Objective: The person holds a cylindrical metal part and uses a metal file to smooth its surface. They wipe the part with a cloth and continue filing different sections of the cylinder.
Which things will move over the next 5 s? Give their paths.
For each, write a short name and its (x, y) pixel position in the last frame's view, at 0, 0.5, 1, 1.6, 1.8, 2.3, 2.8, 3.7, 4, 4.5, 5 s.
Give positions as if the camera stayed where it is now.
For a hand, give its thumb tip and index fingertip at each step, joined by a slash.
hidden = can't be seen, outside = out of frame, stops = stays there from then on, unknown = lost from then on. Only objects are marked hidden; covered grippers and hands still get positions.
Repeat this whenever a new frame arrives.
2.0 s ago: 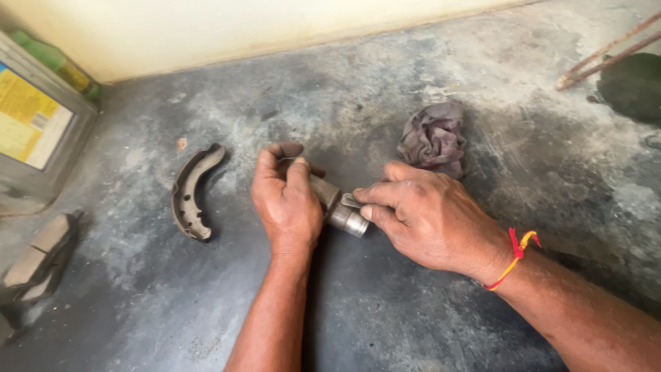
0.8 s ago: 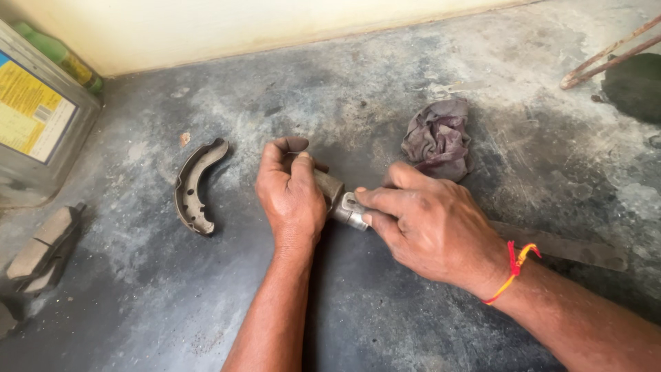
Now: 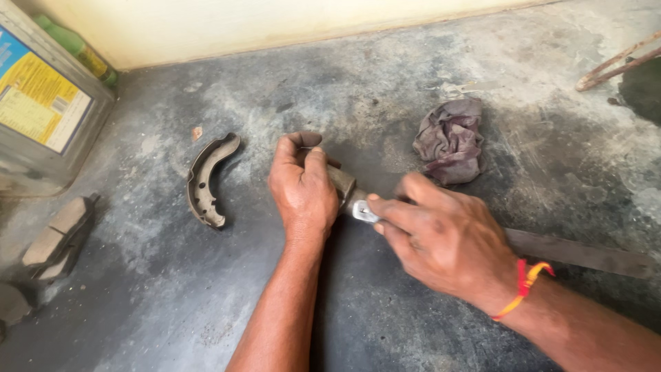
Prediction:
cylindrical metal part: (341, 186) (340, 189) (340, 188) (340, 185) (338, 187) (341, 188) (339, 188) (330, 196) (330, 197) (334, 199) (334, 200)
long flat metal file: (500, 240) (484, 230) (480, 230) (479, 230) (476, 233) (488, 228) (484, 234) (495, 223) (492, 224) (495, 233) (493, 243)
left hand: (314, 152)/(316, 141) (312, 152)/(314, 141) (310, 152)/(314, 141) (311, 150)/(315, 141) (310, 153)/(314, 142) (311, 151)/(314, 142) (310, 152)/(313, 141) (308, 165)/(313, 140) (308, 158)/(309, 146) (317, 162)/(321, 155) (314, 164)/(320, 151)
right hand: (378, 229)/(368, 200) (378, 212)/(376, 193) (379, 216)/(373, 198) (372, 221)/(368, 197) (369, 225)/(361, 201) (382, 210)/(374, 191) (373, 230)/(366, 207) (387, 211)/(380, 187) (390, 214)/(380, 181) (392, 225)/(376, 192) (380, 231)/(366, 203)

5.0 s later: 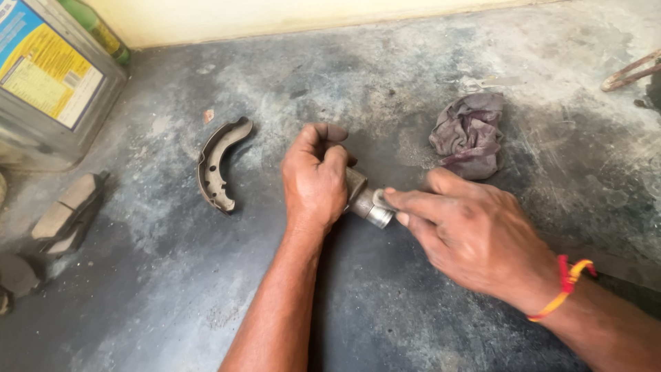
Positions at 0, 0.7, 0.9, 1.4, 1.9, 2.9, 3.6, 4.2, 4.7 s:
cylindrical metal part: (352, 186) (353, 184) (354, 183) (349, 183) (352, 182) (355, 184) (354, 183) (364, 193) (363, 195)
long flat metal file: (522, 238) (522, 239) (524, 242) (521, 242) (517, 240) (510, 226) (500, 228) (502, 198) (473, 176)
left hand: (334, 147)/(340, 134) (332, 148)/(340, 134) (333, 148)/(340, 135) (328, 148)/(334, 136) (332, 147)/(339, 134) (333, 150)/(340, 135) (334, 150)/(339, 133) (358, 157)/(360, 125) (360, 157)/(364, 125)
right hand: (401, 219)/(387, 190) (400, 225)/(385, 196) (397, 226)/(378, 196) (402, 229)/(379, 201) (397, 230)/(381, 202) (406, 204)/(397, 176) (397, 214)/(394, 185) (399, 216)/(388, 203) (399, 214)/(383, 202)

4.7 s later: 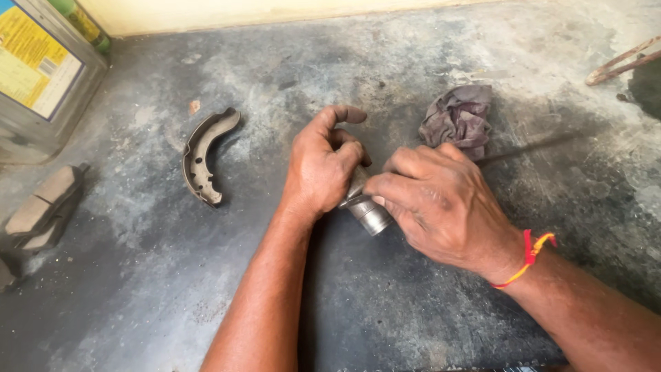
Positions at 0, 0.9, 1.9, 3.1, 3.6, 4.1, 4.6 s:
cylindrical metal part: (356, 186) (356, 184) (351, 175) (350, 175) (351, 173) stops
long flat metal file: (467, 165) (473, 163) (523, 217) (520, 227) (519, 232) (507, 225) (512, 223)
left hand: (353, 148)/(358, 116) (355, 148)/(356, 116) (340, 138)/(344, 117) (338, 133)/(342, 117) stops
right hand: (393, 204)/(377, 191) (397, 205)/(389, 195) (409, 211)/(387, 188) (403, 208)/(382, 188) (400, 217)/(379, 195) (390, 216)/(375, 191) (394, 211)/(377, 184)

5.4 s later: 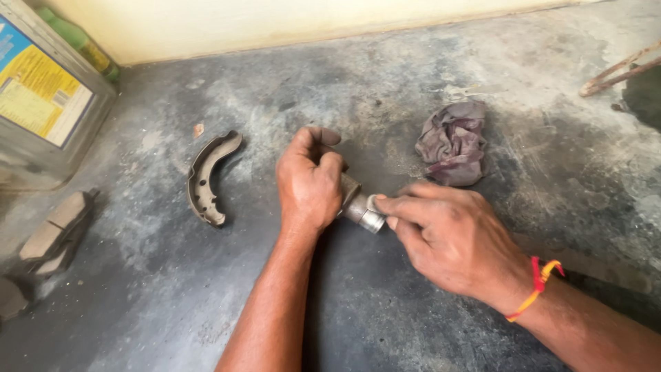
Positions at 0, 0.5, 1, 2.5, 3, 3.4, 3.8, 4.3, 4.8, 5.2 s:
long flat metal file: (511, 244) (510, 244) (502, 237) (506, 237) (502, 231) (509, 239) stops
left hand: (331, 154)/(335, 139) (330, 154)/(335, 139) (328, 154)/(335, 138) (318, 152)/(322, 138) (315, 149)/(319, 140) (314, 148)/(316, 139) stops
right hand: (396, 218)/(381, 202) (393, 229)/(378, 208) (386, 228)/(371, 204) (397, 233)/(370, 207) (394, 226)/(371, 202) (398, 228)/(373, 202) (401, 231)/(375, 205) (395, 236)/(370, 210) (396, 225)/(375, 200) (394, 231)/(369, 206)

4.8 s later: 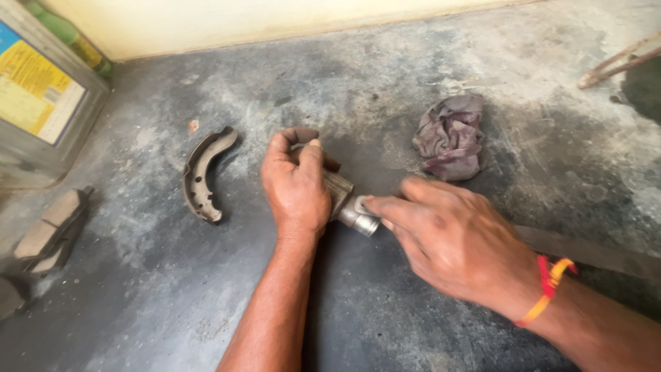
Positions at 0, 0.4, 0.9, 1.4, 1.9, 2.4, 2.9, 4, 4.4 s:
long flat metal file: (509, 238) (508, 240) (510, 240) (501, 238) (492, 232) (482, 237) (482, 235) (471, 227) (478, 221)
right hand: (393, 223)/(371, 198) (391, 229)/(366, 204) (399, 229)/(372, 202) (393, 221)/(370, 198) (388, 213)/(371, 193) (381, 234)/(361, 216) (382, 224)/(361, 202) (380, 230)/(359, 210) (391, 212)/(370, 196)

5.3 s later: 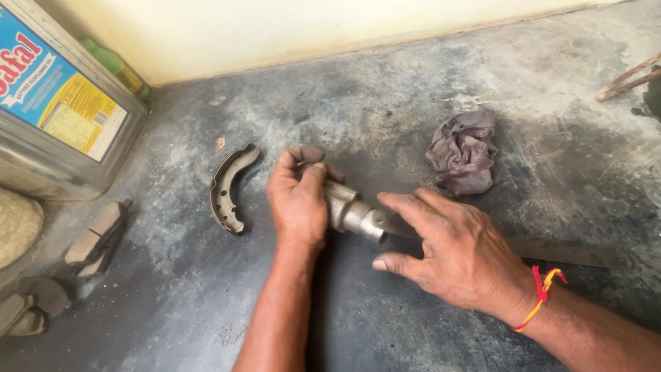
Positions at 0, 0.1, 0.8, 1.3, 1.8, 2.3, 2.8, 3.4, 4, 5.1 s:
cylindrical metal part: (341, 205) (349, 205) (378, 209) (375, 213) (383, 214) (383, 202) (376, 203) stops
long flat metal file: (494, 243) (487, 236) (488, 215) (486, 221) (525, 207) (535, 219) (548, 231) (543, 236) stops
left hand: (318, 167)/(320, 155) (327, 163)/(327, 153) (358, 172)/(359, 155) (361, 176)/(371, 166) (349, 221)/(367, 164) (397, 235)/(380, 184) (404, 233)/(368, 196) (399, 239)/(367, 204) (394, 243)/(387, 193) (402, 236)/(384, 195)
right hand: (380, 262)/(387, 198) (378, 252)/(385, 200) (397, 215)/(398, 167) (389, 229)/(386, 171) (440, 188)/(431, 157) (425, 197)/(425, 173) (425, 211)/(417, 188) (424, 213)/(417, 192) (424, 205)/(417, 183) (418, 212)/(414, 189)

